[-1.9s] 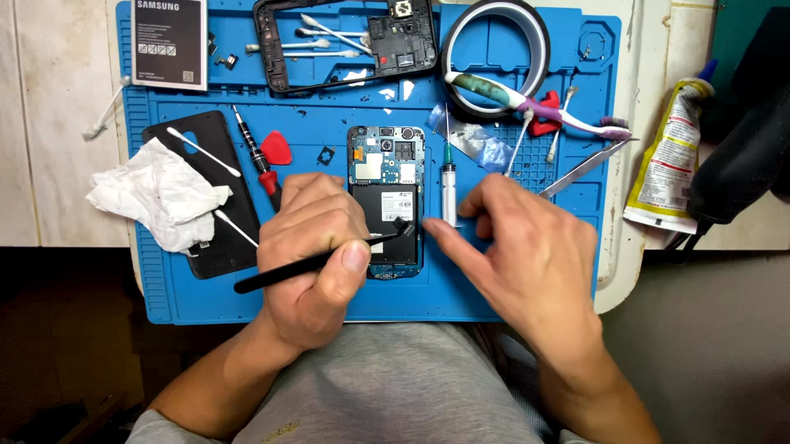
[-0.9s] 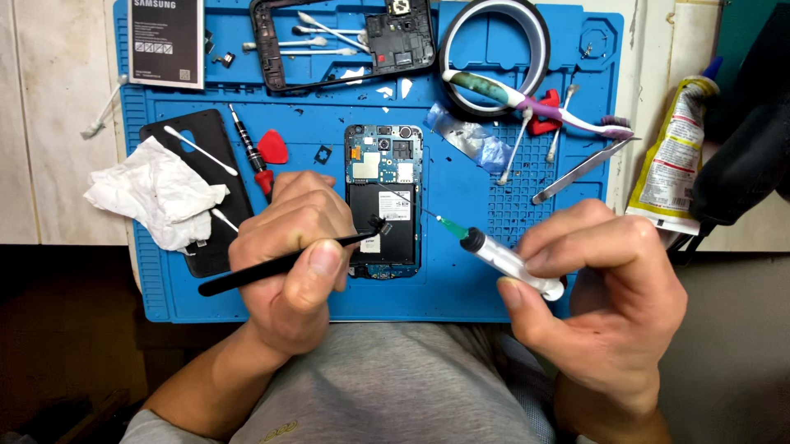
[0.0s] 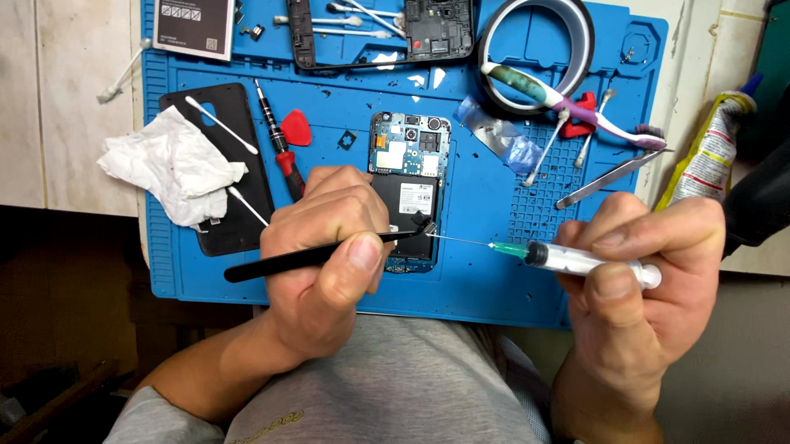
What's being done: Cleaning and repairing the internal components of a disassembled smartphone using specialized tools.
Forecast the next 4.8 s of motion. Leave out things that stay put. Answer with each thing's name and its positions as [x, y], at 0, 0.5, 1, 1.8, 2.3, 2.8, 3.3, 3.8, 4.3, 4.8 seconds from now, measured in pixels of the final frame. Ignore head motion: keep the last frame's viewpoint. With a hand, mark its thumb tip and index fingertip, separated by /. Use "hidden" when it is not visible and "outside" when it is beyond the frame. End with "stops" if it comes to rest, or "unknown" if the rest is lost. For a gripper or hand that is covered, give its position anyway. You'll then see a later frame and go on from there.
black curved tweezers: [320, 255] [318, 252] [316, 251] [302, 295] [284, 291] [319, 293] [339, 259] [361, 224] [312, 246] [319, 245]
small black camera module: [423, 222] [421, 219] [420, 216] [388, 257] [370, 255] hidden hidden hidden [421, 204] [423, 196]
syringe with green needle hub: [570, 260] [572, 258] [568, 262] [496, 196] [472, 207] stops
purple and white toothbrush: [575, 110] [575, 110] [575, 110] [575, 110] [575, 110] [575, 110] [577, 129] [638, 173] [616, 212] [544, 245]
left hand: [372, 237]/[357, 285] [370, 236]/[358, 287] [369, 230]/[358, 282] [342, 274]/[339, 298] [323, 272]/[321, 293] [386, 270]/[365, 296] [376, 189]/[387, 222] [400, 201]/[392, 269] [369, 221]/[367, 278] [367, 218]/[386, 269]
right hand: [607, 268]/[623, 246] [611, 269]/[629, 251] [599, 269]/[632, 259] [505, 220]/[527, 235] [473, 255]/[501, 261] [515, 173]/[547, 109] [501, 129]/[526, 79] [597, 185]/[623, 152] [646, 250]/[671, 223] [565, 259]/[526, 267]

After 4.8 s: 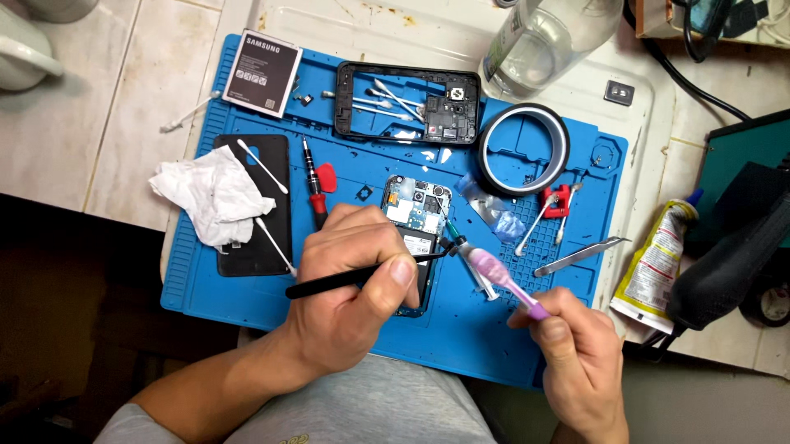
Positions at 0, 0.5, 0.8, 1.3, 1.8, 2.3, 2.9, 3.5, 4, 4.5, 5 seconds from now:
small black camera module: [449, 247] [451, 249] [452, 251] [449, 253] [450, 258] [454, 258] [452, 260] [451, 261] [448, 263] [445, 262] [445, 250]
left hand: [407, 257]/[408, 303] [409, 262]/[409, 310] [410, 264]/[408, 311] [407, 267]/[408, 312] [406, 270]/[408, 317] [411, 270]/[412, 320] [407, 271]/[408, 321] [405, 273]/[406, 323] [404, 274]/[403, 323] [397, 271]/[398, 325] [402, 259]/[404, 309]
right hand: [552, 319]/[517, 325] [551, 318]/[524, 323] [542, 323]/[515, 329] [544, 315]/[522, 322] [539, 318]/[519, 326] [542, 316]/[522, 316] [538, 317]/[524, 314] [535, 325]/[523, 310] [536, 326]/[524, 311] [529, 324]/[523, 313] [544, 315]/[521, 319]

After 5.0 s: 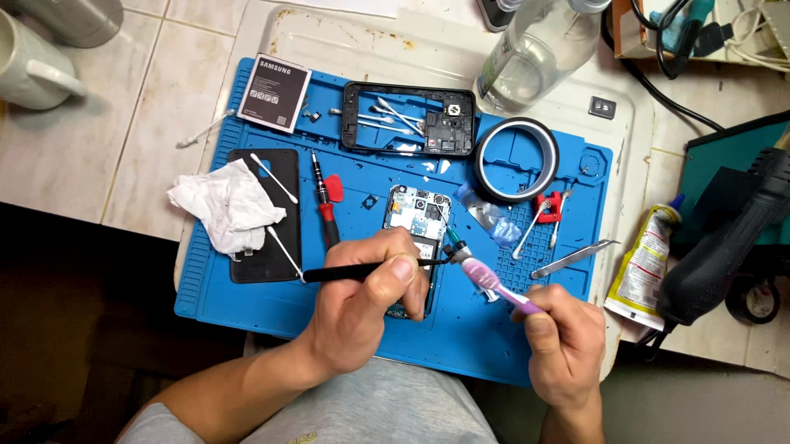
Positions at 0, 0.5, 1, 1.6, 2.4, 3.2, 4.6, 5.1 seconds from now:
black curved tweezers: [373, 268] [368, 273] [371, 277] [369, 282] [360, 278] [274, 346] [149, 272] [171, 260]
small black camera module: [451, 252] [445, 249] [447, 249] [444, 250] [431, 249] [349, 333] [218, 245] [242, 224]
purple and white toothbrush: [531, 310] [529, 308] [526, 305] [524, 310] [528, 263] hidden [499, 256] [499, 256]
white cotton swab: [285, 253] [285, 253] [285, 253] [285, 253] [285, 253] [285, 253] [291, 266] [336, 249]
left hand: [412, 260]/[414, 308] [410, 259]/[410, 309] [411, 262]/[411, 304] [410, 264]/[407, 304] [401, 259]/[402, 299] [303, 327]/[308, 347] [160, 248]/[200, 285] [190, 235]/[220, 280]
right hand: [542, 314]/[520, 320] [536, 310]/[523, 319] [532, 316]/[519, 325] [527, 319]/[517, 324] [533, 275]/[546, 273] [353, 235]/[362, 233] [302, 285]/[327, 269] [355, 275]/[359, 273]

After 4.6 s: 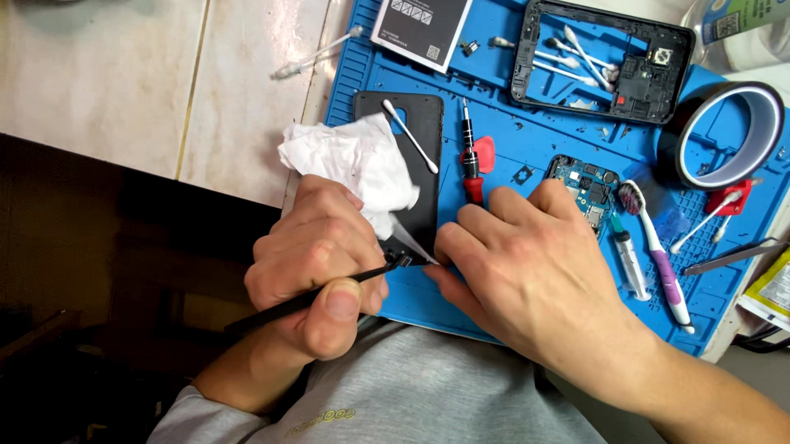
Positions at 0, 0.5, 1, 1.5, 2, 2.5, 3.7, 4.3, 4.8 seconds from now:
black curved tweezers: [314, 297] [352, 287] [468, 312] [515, 314] [512, 312] [519, 316] [528, 321] stops
small black camera module: [399, 259] [444, 238] [564, 272] [611, 278] [609, 276] [612, 280] [619, 283] stops
white cotton swab: [422, 252] [510, 250] [589, 294] [591, 308] [616, 288] [625, 294] [618, 308] [617, 304] [626, 293]
left hand: [349, 278]/[360, 300] [399, 265]/[396, 302] [541, 293]/[496, 331] [591, 300]/[539, 332] [586, 294]/[539, 328] [593, 300]/[544, 332] [604, 304]/[551, 335] stops
right hand: [425, 269]/[463, 257] [517, 277]/[530, 279] [625, 301]/[593, 251] [593, 294]/[588, 285] [610, 289]/[640, 276] [617, 286]/[624, 286] [597, 301]/[620, 302] [607, 305]/[619, 297] [609, 286]/[629, 292]

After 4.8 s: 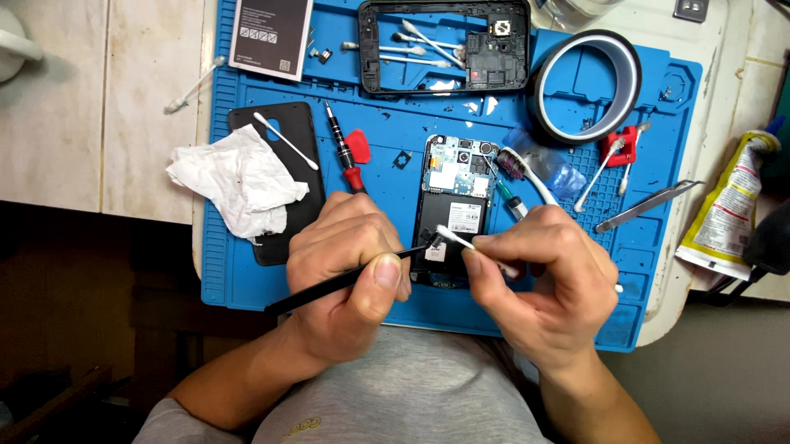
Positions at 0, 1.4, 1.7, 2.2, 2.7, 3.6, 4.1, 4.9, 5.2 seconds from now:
black curved tweezers: [346, 280] [353, 287] [360, 293] [359, 293] [352, 284] [280, 388] [295, 367] [366, 288] [375, 283]
small black camera module: [431, 238] [431, 241] [436, 242] [435, 241] [431, 240] [363, 350] [373, 330] [439, 257] [447, 249]
syringe with green needle hub: [520, 211] [520, 211] [520, 211] [520, 211] [520, 211] [520, 211] [520, 211] [525, 221] [560, 224]
white cotton swab: [476, 250] [484, 251] [494, 245] [499, 244] [499, 244] [357, 218] [317, 217] stops
left hand: [392, 252]/[390, 296] [394, 257]/[388, 298] [403, 260]/[388, 288] [399, 259]/[387, 289] [392, 255]/[384, 293] [307, 366]/[316, 366] [322, 356]/[333, 352] [411, 267]/[395, 296] [412, 257]/[396, 288]
right hand: [468, 248]/[486, 250] [472, 255]/[487, 255] [482, 245]/[499, 247] [495, 255]/[507, 256] [508, 242]/[511, 229] [340, 249]/[320, 226] [376, 254]/[399, 266] [516, 236]/[555, 234] [536, 235]/[561, 233]

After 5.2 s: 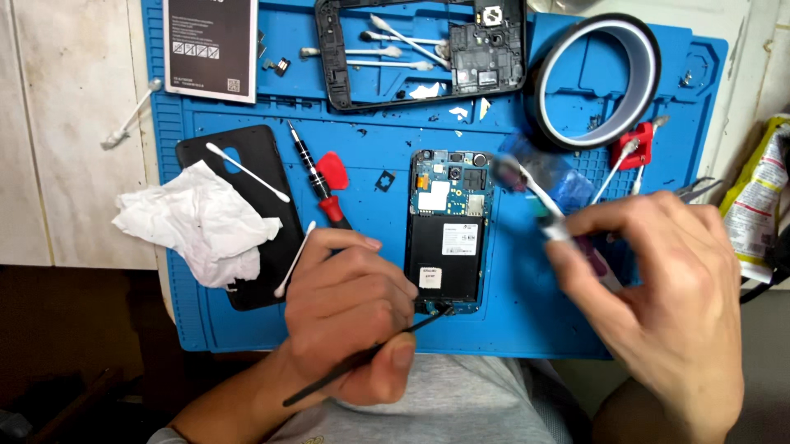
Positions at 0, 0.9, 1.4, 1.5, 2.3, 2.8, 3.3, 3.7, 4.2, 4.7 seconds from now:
black curved tweezers: [363, 356] [366, 350] [369, 349] [369, 348] [371, 349] [365, 356] [334, 416] [191, 413] [151, 400] [211, 380]
small black camera module: [444, 306] [441, 305] [442, 307] [442, 306] [445, 306] [447, 311] [427, 374] [281, 345] [232, 322] [297, 307]
syringe with green needle hub: [571, 247] [528, 211] [520, 206] [520, 205] [529, 205] [535, 205] [480, 254] [346, 259] [242, 274] [279, 272]
left hand: [403, 334]/[389, 346] [398, 311]/[396, 342] [399, 312]/[394, 343] [402, 315]/[395, 344] [403, 314]/[395, 344] [403, 322]/[396, 344] [371, 403]/[363, 395] [240, 385]/[270, 389] [167, 383]/[238, 367] [231, 361]/[288, 351]
right hand: [543, 251]/[571, 248] [558, 215]/[553, 202] [546, 211]/[546, 203] [544, 212]/[545, 204] [555, 210]/[556, 195] [556, 214]/[557, 200] [475, 256]/[513, 265] [395, 320]/[400, 270] [290, 315]/[272, 294] [345, 346]/[348, 326]

